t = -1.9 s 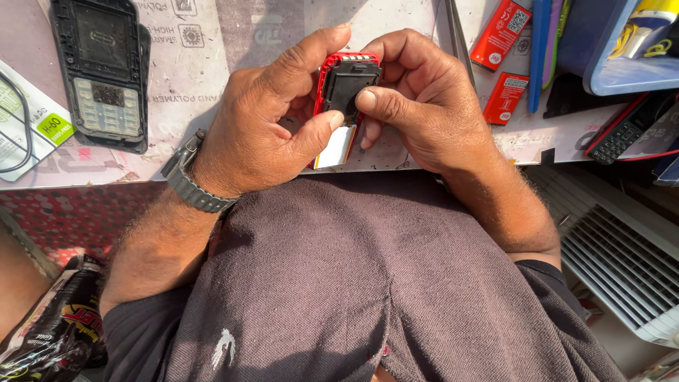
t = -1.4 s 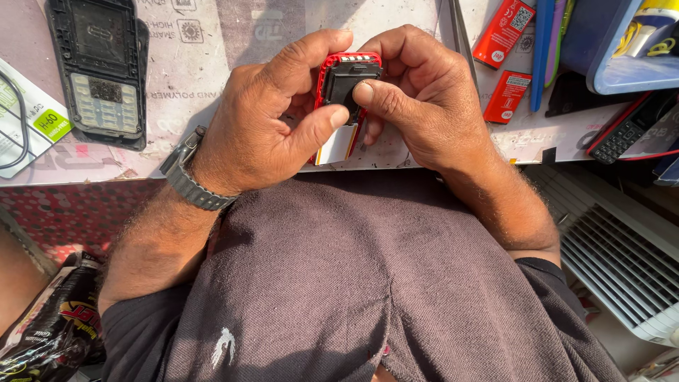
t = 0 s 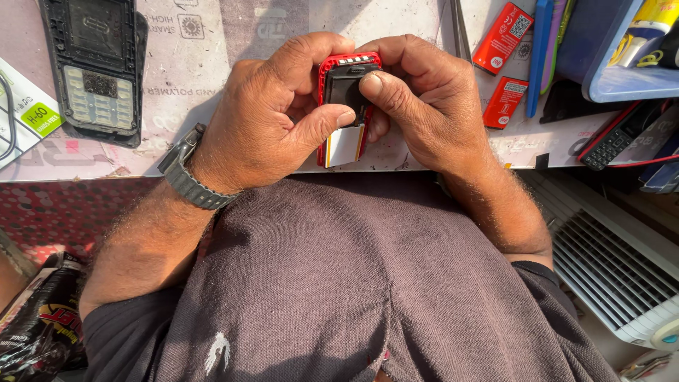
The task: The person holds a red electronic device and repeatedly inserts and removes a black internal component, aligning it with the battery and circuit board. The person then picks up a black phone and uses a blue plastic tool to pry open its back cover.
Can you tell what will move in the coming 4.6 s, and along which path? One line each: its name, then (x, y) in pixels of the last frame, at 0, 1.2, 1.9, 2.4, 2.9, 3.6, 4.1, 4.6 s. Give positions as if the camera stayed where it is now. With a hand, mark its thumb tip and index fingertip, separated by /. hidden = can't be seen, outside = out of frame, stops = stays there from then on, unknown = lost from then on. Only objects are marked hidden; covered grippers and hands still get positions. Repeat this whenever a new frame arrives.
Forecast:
red opened mobile phone: (346, 108) (342, 112) (345, 116) (343, 118) (342, 117) (337, 120) stops
left hand: (350, 118)/(346, 49) (344, 119)/(338, 56) (348, 123)/(344, 64) (350, 117)/(343, 73) (344, 109)/(342, 69) (340, 92)/(331, 84) (332, 99)/(324, 97) (333, 96)/(325, 92)
right hand: (369, 81)/(358, 62) (367, 106)/(365, 59) (372, 91)/(374, 60) (368, 90)/(371, 64) (370, 86)/(369, 62) (365, 93)/(366, 68) (359, 101)/(362, 88) (364, 96)/(370, 84)

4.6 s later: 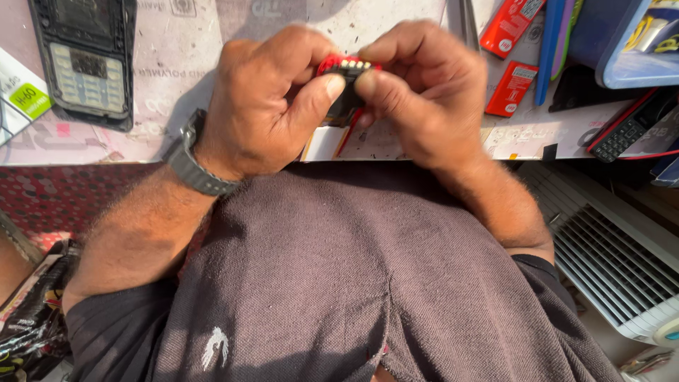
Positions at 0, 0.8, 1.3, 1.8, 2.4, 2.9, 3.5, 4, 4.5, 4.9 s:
red opened mobile phone: (337, 108) (342, 97) (334, 105) (334, 98) (338, 93) (329, 98) (330, 101) (335, 106) stops
left hand: (334, 80)/(326, 76) (329, 86)/(336, 40) (330, 71)/(338, 49) (330, 62)/(329, 30) (328, 58)/(325, 35) (325, 63)/(315, 43) (329, 70)/(319, 51) (333, 81)/(326, 55) (337, 82)/(333, 54) (341, 84)/(335, 57)
right hand: (366, 81)/(373, 69) (375, 58)/(381, 45) (361, 67)/(360, 44) (336, 93)/(339, 54) (339, 86)/(343, 55) (361, 79)/(346, 66) (358, 81)/(347, 70) (372, 84)/(354, 77) (370, 81)/(355, 78) (367, 77)/(356, 76)

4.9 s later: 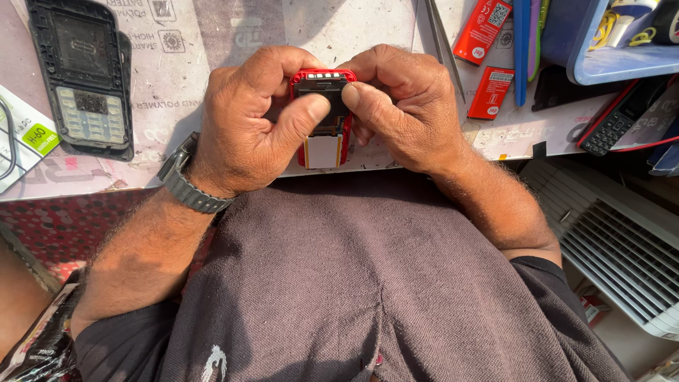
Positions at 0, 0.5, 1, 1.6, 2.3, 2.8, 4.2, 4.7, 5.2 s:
red opened mobile phone: (324, 117) (315, 122) (312, 122) (295, 119) (289, 115) (283, 114) (321, 69) (317, 57) (311, 56)
left hand: (324, 99)/(316, 74) (327, 94)/(310, 86) (324, 97)/(309, 88) (296, 80)/(286, 71) (285, 77)/(275, 65) (273, 77)/(269, 58) (299, 63)/(306, 46) (292, 67)/(307, 41) (293, 74)/(300, 54)
right hand: (349, 90)/(340, 90) (339, 95)/(331, 95) (338, 93)/(328, 95) (332, 118)/(315, 81) (324, 126)/(302, 75) (311, 135)/(294, 71) (342, 57)/(347, 13) (334, 58)/(344, 15) (318, 63)/(336, 17)

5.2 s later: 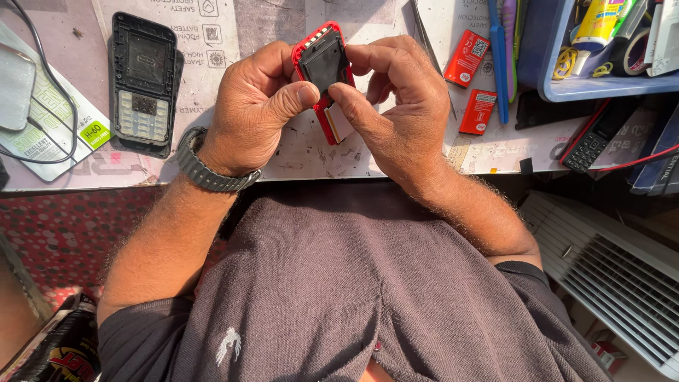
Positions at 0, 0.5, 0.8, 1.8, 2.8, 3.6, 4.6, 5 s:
red opened mobile phone: (327, 83) (325, 91) (331, 103) (330, 112) (327, 125) (316, 117) (321, 124) (322, 127)
left hand: (311, 96)/(317, 83) (301, 84)/(306, 83) (309, 85)/(313, 90) (318, 94)/(318, 64) (322, 89)/(314, 89) (299, 76)/(300, 79) (308, 94)/(303, 86) (306, 98)/(307, 88)
right hand: (332, 89)/(349, 52) (347, 79)/(356, 57) (350, 77)/(347, 41) (342, 95)/(338, 67) (341, 101)/(338, 88) (342, 112)/(326, 76) (348, 100)/(330, 92) (348, 109)/(335, 100)

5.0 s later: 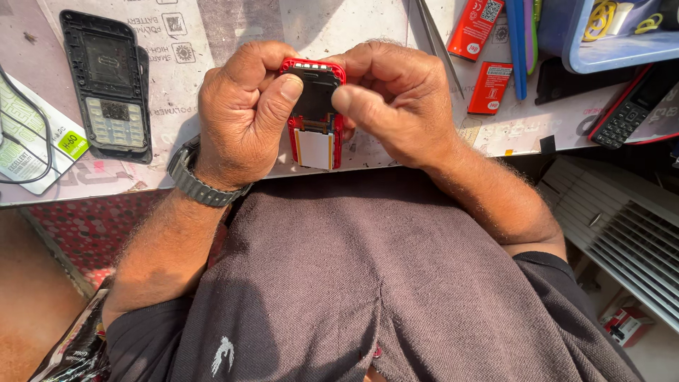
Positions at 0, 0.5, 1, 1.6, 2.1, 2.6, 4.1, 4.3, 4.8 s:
left hand: (294, 81)/(295, 69) (312, 99)/(300, 82) (323, 106)/(302, 76) (324, 99)/(309, 84) (325, 94)/(317, 79) (319, 91)/(312, 75) (315, 91)/(309, 76) (313, 94)/(307, 79) (310, 87)/(307, 78)
right hand: (342, 90)/(328, 80) (335, 100)/(328, 97) (339, 98)/(330, 93) (342, 97)/(339, 99) (347, 87)/(347, 92) (341, 93)/(343, 92) (325, 103)/(334, 104) (324, 102)/(333, 102) (324, 93)/(335, 92)

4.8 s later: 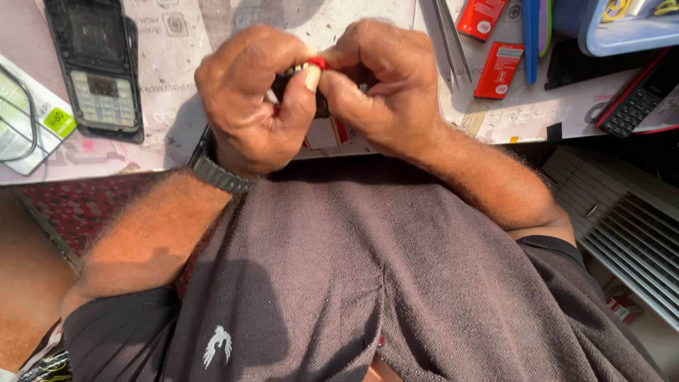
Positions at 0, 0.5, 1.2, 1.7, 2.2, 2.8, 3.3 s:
red opened mobile phone: (316, 103) (315, 89) (298, 87) (317, 67) (327, 42) (329, 51) (350, 22)
left hand: (309, 65)/(306, 55) (311, 51)/(309, 30) (294, 63)/(287, 19) (297, 65)/(301, 28) (312, 73)/(318, 7) (306, 49)/(304, 45) (332, 10)/outside
right hand: (324, 72)/(336, 71) (329, 58)/(333, 61) (331, 74)/(322, 44) (341, 57)/(349, 20) (323, 62)/(350, 2) (347, 38)/outside outside

